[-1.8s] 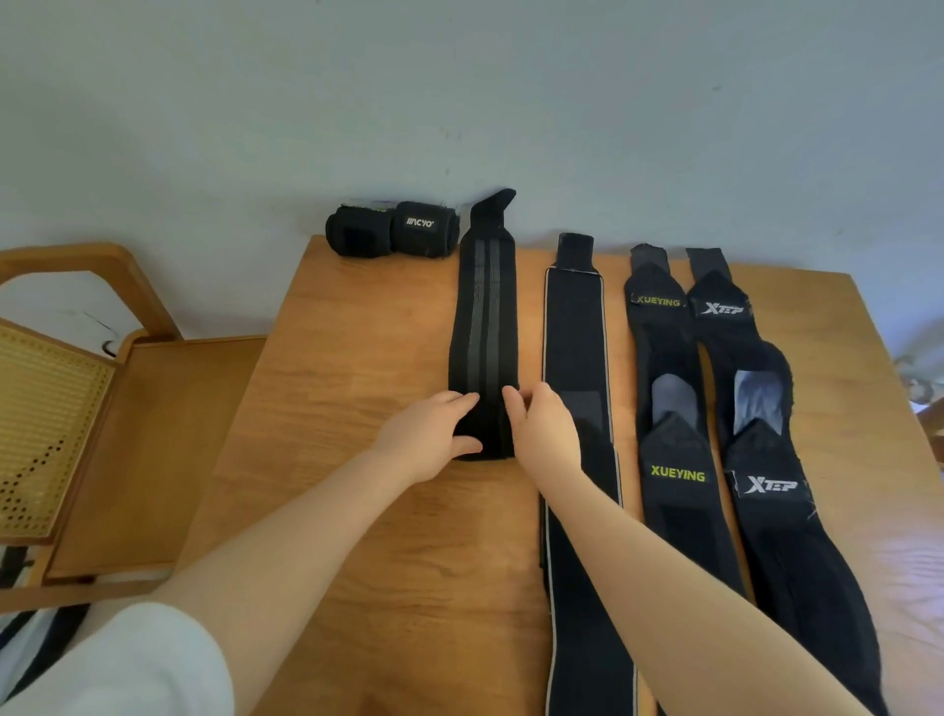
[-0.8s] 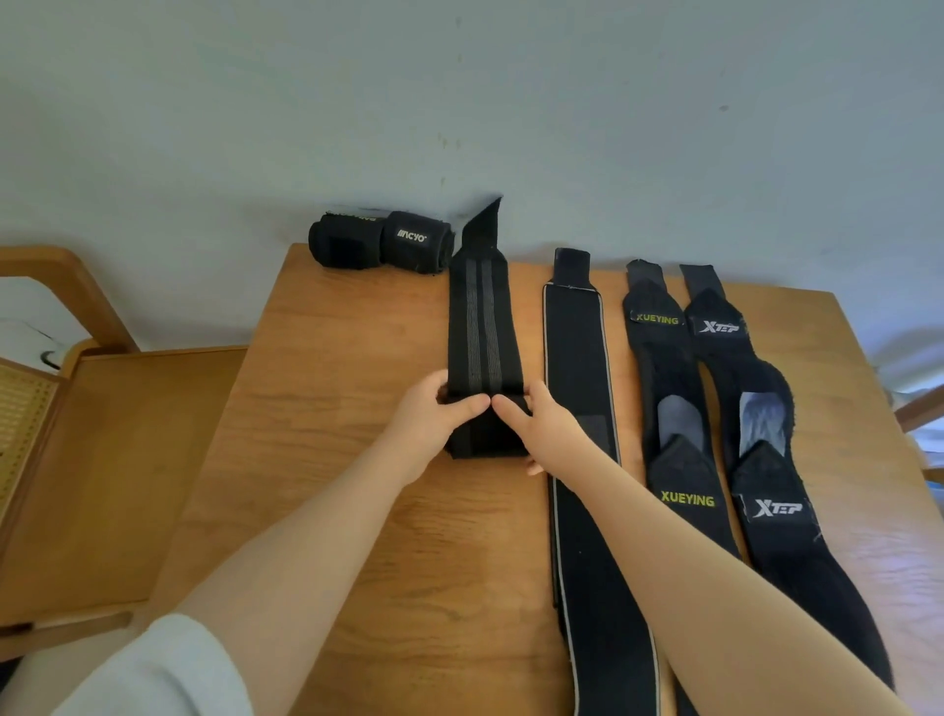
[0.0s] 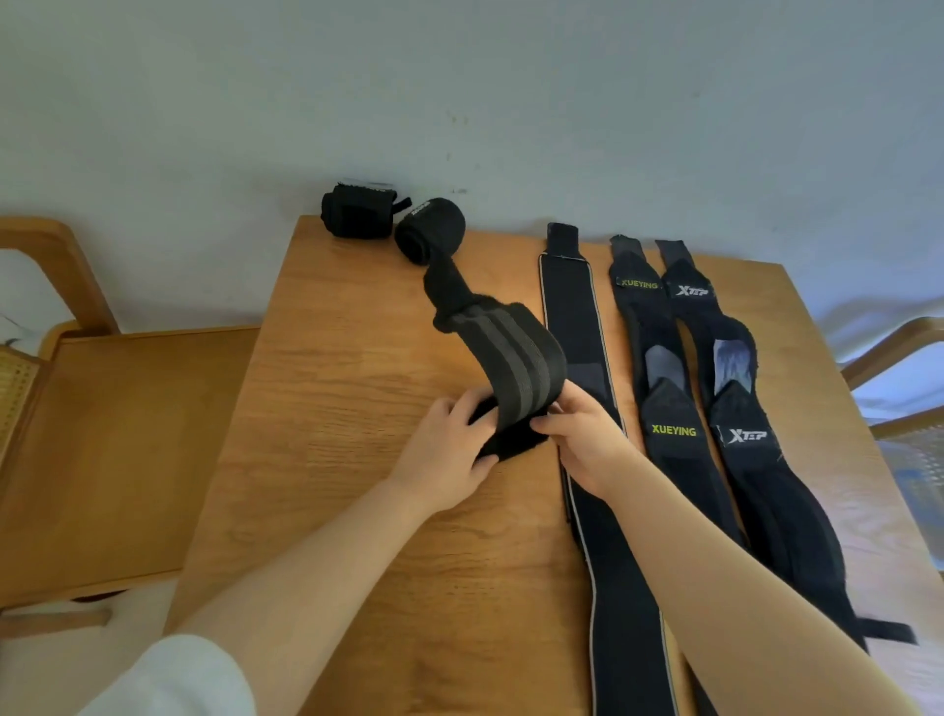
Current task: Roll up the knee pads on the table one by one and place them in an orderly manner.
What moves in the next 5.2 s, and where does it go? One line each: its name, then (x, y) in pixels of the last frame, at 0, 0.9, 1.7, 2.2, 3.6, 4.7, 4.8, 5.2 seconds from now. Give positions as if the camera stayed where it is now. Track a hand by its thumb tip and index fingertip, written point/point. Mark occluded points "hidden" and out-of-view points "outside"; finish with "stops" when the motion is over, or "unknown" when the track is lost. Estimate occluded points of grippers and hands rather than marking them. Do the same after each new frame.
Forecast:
black knee wrap with grey stripes and yellow diamond logo: (512, 369) (479, 526) (474, 526) (486, 524) (450, 531) (451, 535) (450, 529) (455, 545)
left hand: (500, 451)/(511, 392) (395, 474)/(458, 433) (405, 478)/(455, 425) (404, 486)/(452, 429) (435, 491)/(449, 404) (419, 465)/(446, 421) (416, 460)/(446, 421) (440, 467)/(450, 415)
right hand: (530, 421)/(517, 382) (488, 456)/(494, 458) (443, 487)/(474, 430) (472, 473)/(484, 423) (467, 490)/(469, 495) (448, 479)/(462, 480) (449, 475)/(462, 465) (447, 470)/(487, 477)

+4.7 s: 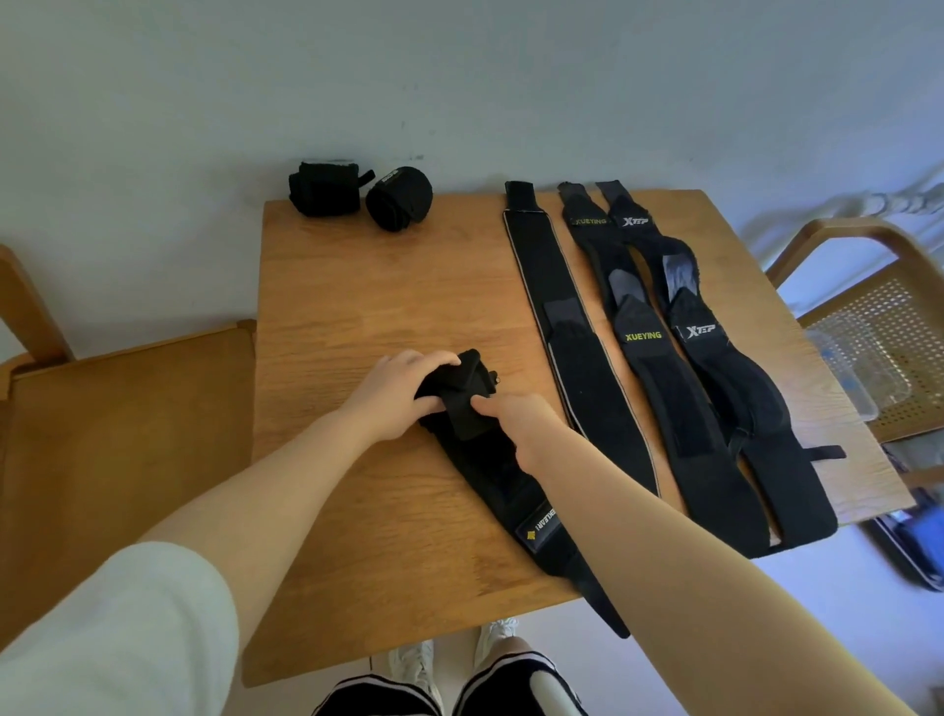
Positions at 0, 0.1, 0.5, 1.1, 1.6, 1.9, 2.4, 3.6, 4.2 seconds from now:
black knee wrap with grey stripes and yellow diamond logo: (484, 450) (481, 446) (488, 458) (494, 471) (488, 478) (489, 476) (475, 463) (487, 355) (505, 369)
black knee wrap with white edging: (581, 369) (581, 369) (581, 369) (606, 402) (604, 419) (623, 428) (611, 397) stops
left hand: (443, 397)/(458, 357) (439, 394)/(458, 357) (463, 394)/(460, 351) (452, 406)/(471, 349) (441, 413)/(471, 348) (442, 419)/(470, 353) (449, 396)/(453, 340) (458, 339)/(465, 350) (474, 366)/(497, 385)
right hand: (473, 401)/(481, 405) (472, 399)/(478, 393) (468, 397)/(500, 402) (570, 514)/(575, 508) (560, 573)/(547, 570) (601, 575)/(622, 582) (474, 405)/(463, 347) (508, 353)/(509, 341) (532, 358)/(519, 360)

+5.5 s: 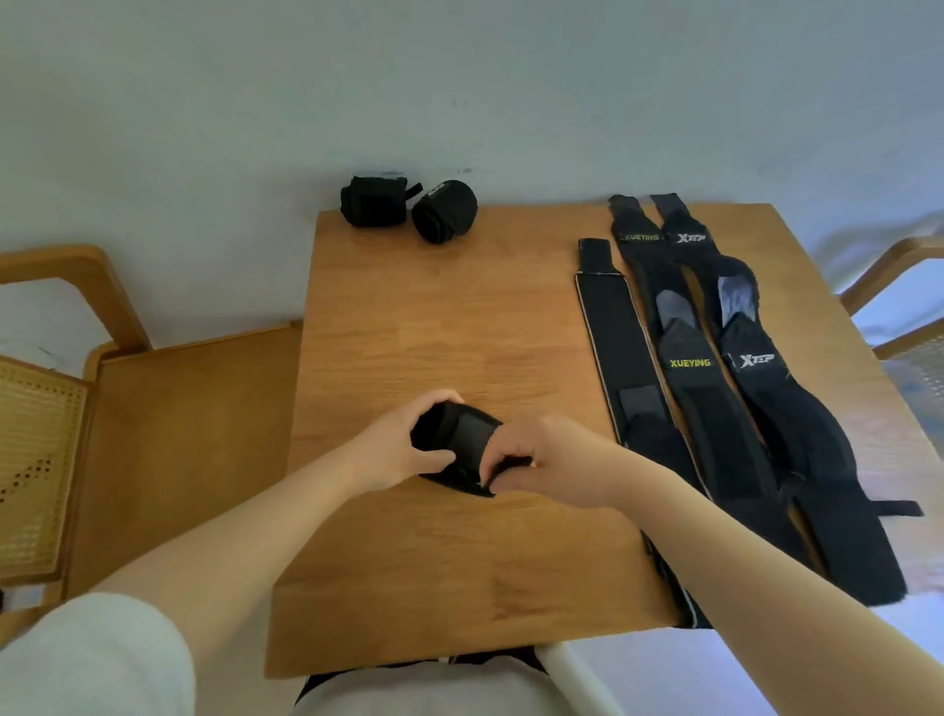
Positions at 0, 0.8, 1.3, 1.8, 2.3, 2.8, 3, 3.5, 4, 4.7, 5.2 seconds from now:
black knee wrap with grey stripes and yellow diamond logo: (465, 446) (437, 493) (436, 513) (451, 471) (523, 327) (516, 215) (518, 200) (497, 193) stops
black knee wrap with white edging: (646, 421) (646, 421) (646, 421) (646, 421) (646, 421) (646, 421) (646, 421) (646, 421) (644, 432) (629, 434) (620, 415)
left hand: (459, 453)/(469, 403) (423, 474)/(440, 448) (435, 488)/(448, 437) (438, 447)/(451, 421) (503, 290)/(505, 310) (462, 229)/(442, 177) (443, 223)/(447, 175) (468, 248)/(467, 201) (540, 404)/(554, 380) (642, 451)/(613, 400) (626, 367)/(594, 312)
right hand: (491, 479)/(474, 481) (442, 444)/(446, 433) (438, 478)/(447, 454) (472, 441)/(470, 437) (524, 331)/(544, 312) (519, 207)/(542, 219) (528, 186)/(538, 204) (563, 249)/(548, 242) (652, 423)/(646, 404) (654, 448)/(641, 410) (694, 446)/(664, 439)

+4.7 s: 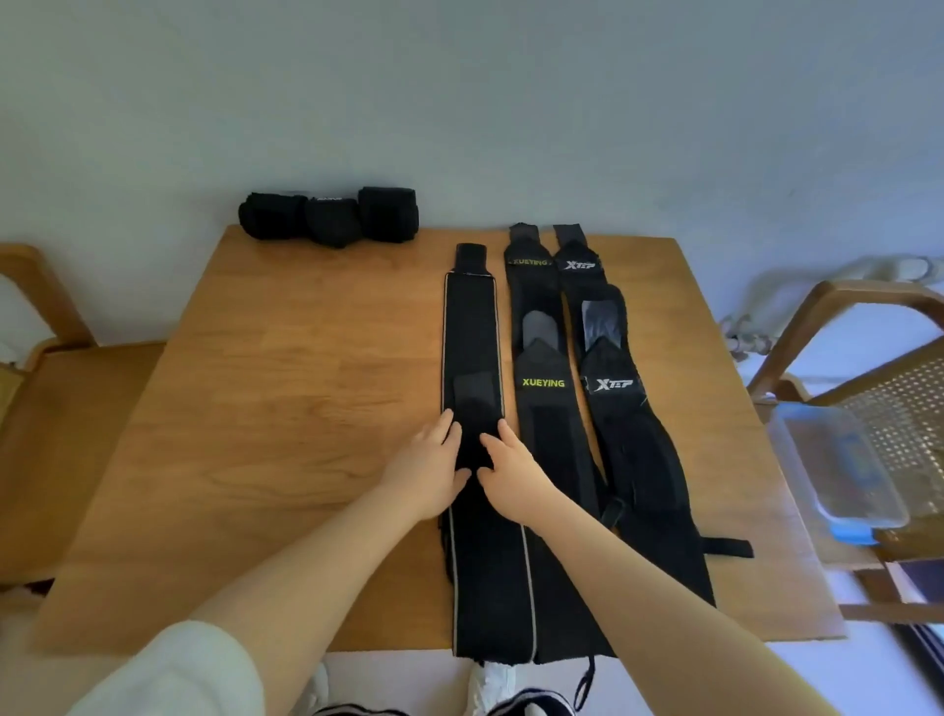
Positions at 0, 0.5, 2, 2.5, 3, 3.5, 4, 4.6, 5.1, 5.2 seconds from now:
black knee wrap with white edging: (476, 450) (485, 435) (473, 385) stops
left hand: (471, 465)/(457, 413) (484, 383)/(462, 328) (453, 562)/(469, 514) (465, 570)/(463, 534) (466, 543)/(469, 516) (453, 553)/(457, 541) (461, 539)/(466, 517) (454, 574)/(453, 549) (467, 539)/(474, 516) (467, 527)/(473, 505)
right hand: (481, 462)/(484, 425) (512, 461)/(489, 453) (482, 555)/(488, 537) (471, 536)/(479, 517) (487, 546)/(484, 521) (479, 540)/(473, 522) (481, 529)/(477, 515) (495, 562)/(485, 535) (491, 536)/(486, 521) (481, 537)/(478, 513)

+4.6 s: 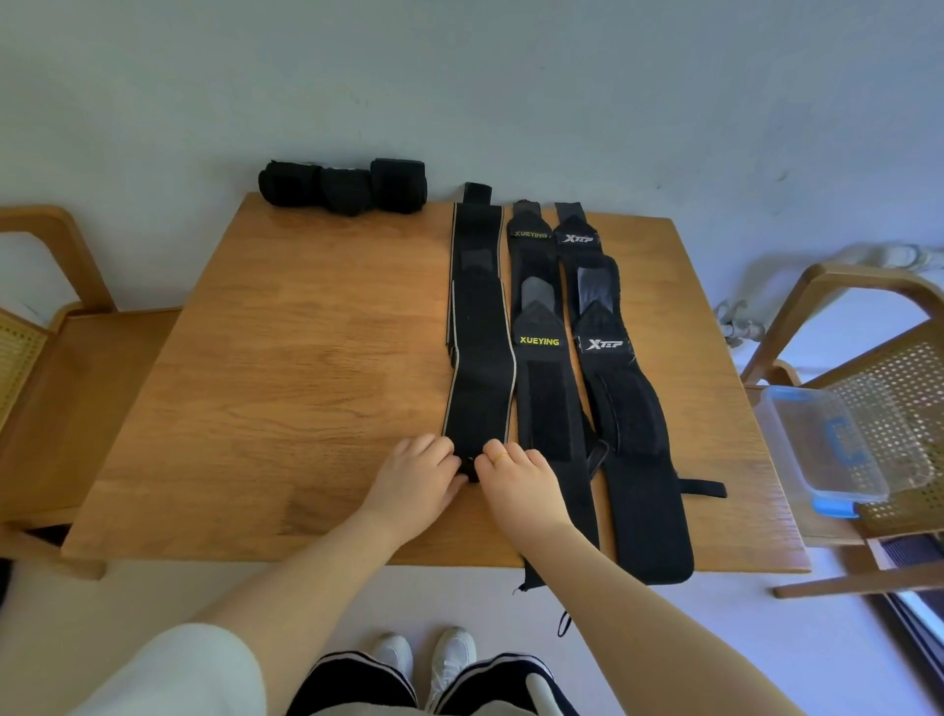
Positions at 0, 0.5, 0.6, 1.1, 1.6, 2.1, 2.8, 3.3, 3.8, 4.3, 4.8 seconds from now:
black knee wrap with white edging: (479, 335) (478, 342) (478, 341) (478, 334) (472, 336) (471, 330) (470, 319) (468, 309) (468, 307) (472, 306) (476, 293)
left hand: (450, 505)/(449, 482) (462, 470)/(469, 453) (462, 460)/(469, 444) (464, 463)/(475, 424) (469, 442)/(483, 410) (471, 420)/(483, 400) (459, 414)/(471, 406) (463, 414)/(477, 390) (455, 387)/(464, 373) (463, 386)/(464, 370) (459, 360)/(458, 365)
right hand: (488, 495)/(479, 471) (484, 469)/(480, 458) (475, 469)/(474, 451) (496, 446)/(491, 428) (484, 458)/(483, 433) (487, 431)/(492, 415) (475, 429)/(468, 408) (480, 397)/(481, 395) (465, 397)/(473, 380) (463, 370)/(471, 369) (462, 377)/(462, 360)

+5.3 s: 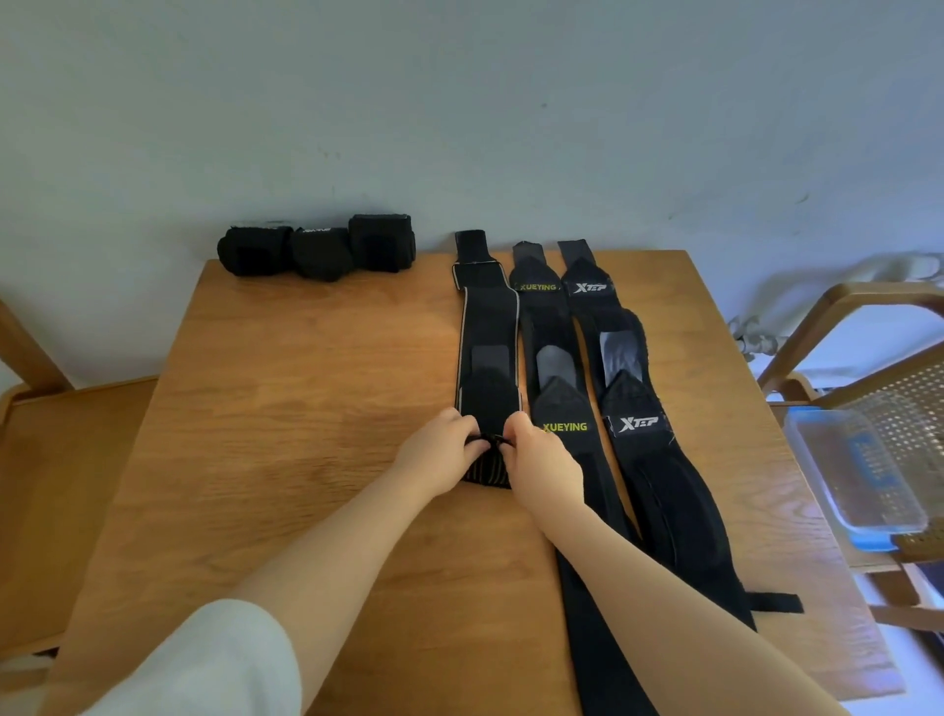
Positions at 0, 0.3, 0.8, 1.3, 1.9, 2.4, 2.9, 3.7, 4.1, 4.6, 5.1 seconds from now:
black knee wrap with white edging: (488, 372) (486, 369) (465, 418) (468, 429) (479, 412) (483, 386) (487, 399) (356, 313) (356, 365) (351, 396) (369, 438)
left hand: (489, 434)/(480, 430) (488, 427)/(488, 418) (458, 510)/(467, 479) (444, 475)/(444, 469) (465, 461)/(468, 436) (470, 389)/(459, 395) (464, 411)/(469, 380) (334, 263)/(319, 215) (305, 302)/(346, 312) (331, 381)/(349, 364) (357, 438)/(365, 383)
right hand: (504, 440)/(505, 429) (505, 468)/(489, 432) (457, 518)/(461, 494) (439, 512)/(448, 476) (467, 455)/(471, 444) (472, 430)/(486, 403) (484, 412)/(503, 416) (367, 300)/(328, 257) (373, 328)/(360, 282) (351, 435)/(320, 366) (384, 442)/(368, 390)

